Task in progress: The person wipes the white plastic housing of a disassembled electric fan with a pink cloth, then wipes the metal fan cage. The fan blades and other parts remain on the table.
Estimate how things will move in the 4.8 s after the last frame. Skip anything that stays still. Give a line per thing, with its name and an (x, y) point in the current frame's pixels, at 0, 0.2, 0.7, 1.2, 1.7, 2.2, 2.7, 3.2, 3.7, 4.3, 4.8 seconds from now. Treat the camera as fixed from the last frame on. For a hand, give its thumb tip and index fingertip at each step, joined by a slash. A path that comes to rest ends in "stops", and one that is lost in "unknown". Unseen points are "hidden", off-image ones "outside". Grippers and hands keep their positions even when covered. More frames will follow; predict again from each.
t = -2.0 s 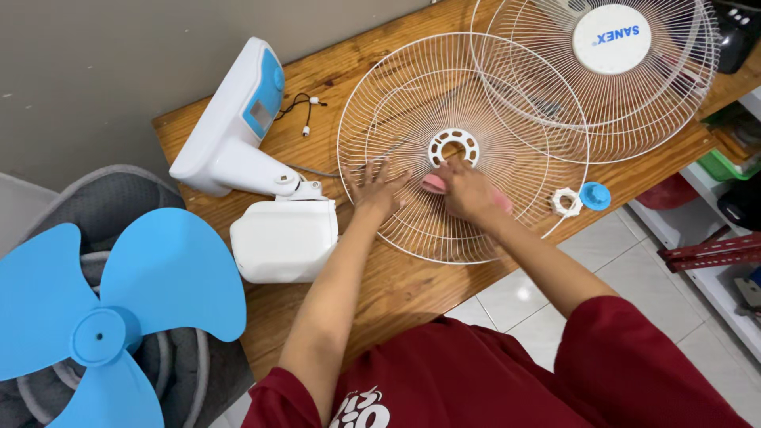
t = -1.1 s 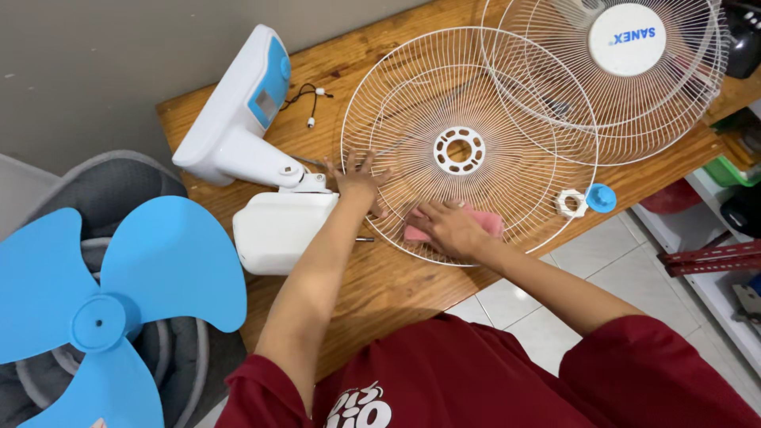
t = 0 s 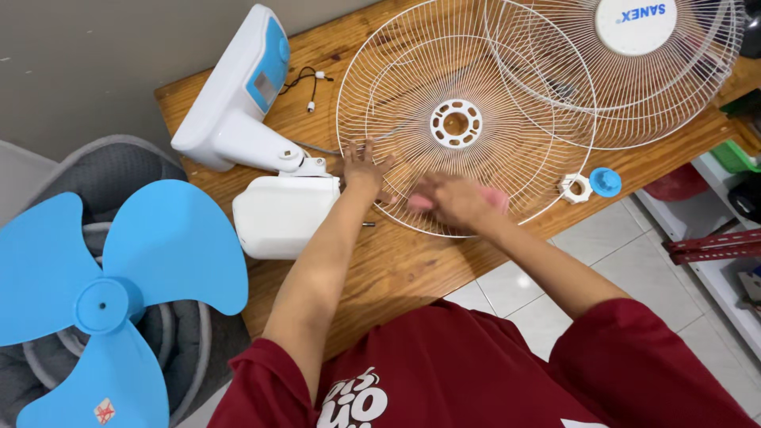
pink cloth: (459, 201) (447, 221) (459, 196) (449, 213) (436, 220) (468, 190) (440, 217) (426, 224) (449, 209) (466, 190) (463, 190)
white wire rear fan cage with open hub: (455, 124) (458, 127) (459, 126) (457, 125) (457, 127) (458, 132) (460, 135) (466, 139) (462, 132) stops
left hand: (394, 204)/(394, 154) (391, 205)/(394, 154) (393, 204)/(395, 155) (392, 205)/(394, 153) (391, 207)/(393, 155) (392, 205)/(399, 159) (408, 197)/(402, 153) stops
right hand: (429, 207)/(416, 187) (411, 235)/(398, 222) (436, 198)/(424, 179) (420, 223)/(402, 207) (398, 229)/(393, 216) (449, 195)/(437, 168) (419, 227)/(397, 207) (403, 232)/(393, 220) (429, 213)/(419, 190) (452, 197)/(435, 170) (451, 196)/(430, 169)

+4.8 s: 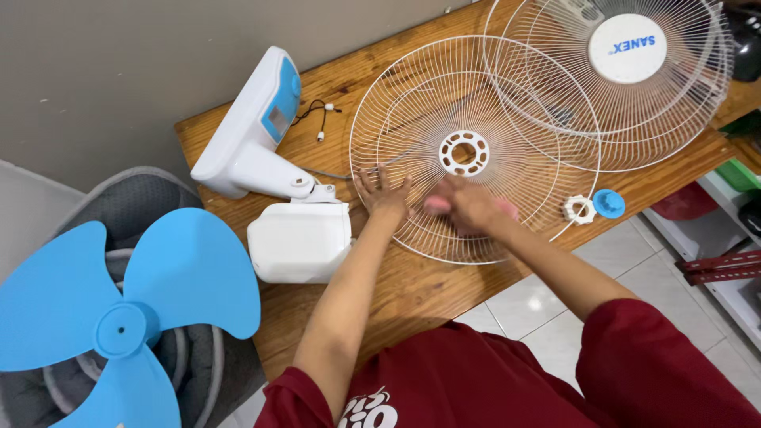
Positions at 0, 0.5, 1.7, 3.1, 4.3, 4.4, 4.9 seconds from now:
pink cloth: (471, 208) (460, 218) (469, 197) (471, 213) (462, 219) (457, 230) (456, 222)
white wire rear fan cage with open hub: (464, 153) (463, 153) (459, 148) (456, 145) (457, 139) stops
right hand: (459, 214)/(437, 189) (438, 222)/(423, 201) (452, 197)/(442, 175) (447, 209)/(438, 191) (436, 224)/(421, 207) (433, 239)/(412, 219) (429, 225)/(415, 210)

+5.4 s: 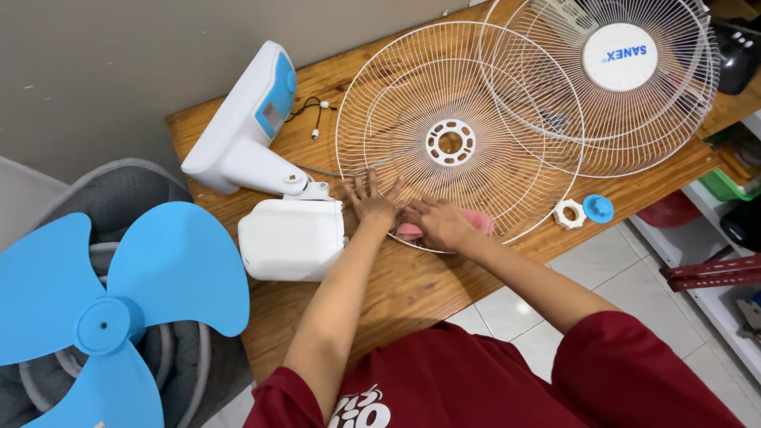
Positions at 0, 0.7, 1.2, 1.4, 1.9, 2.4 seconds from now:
white wire rear fan cage with open hub: (449, 143) (453, 142) (463, 153) (460, 147) stops

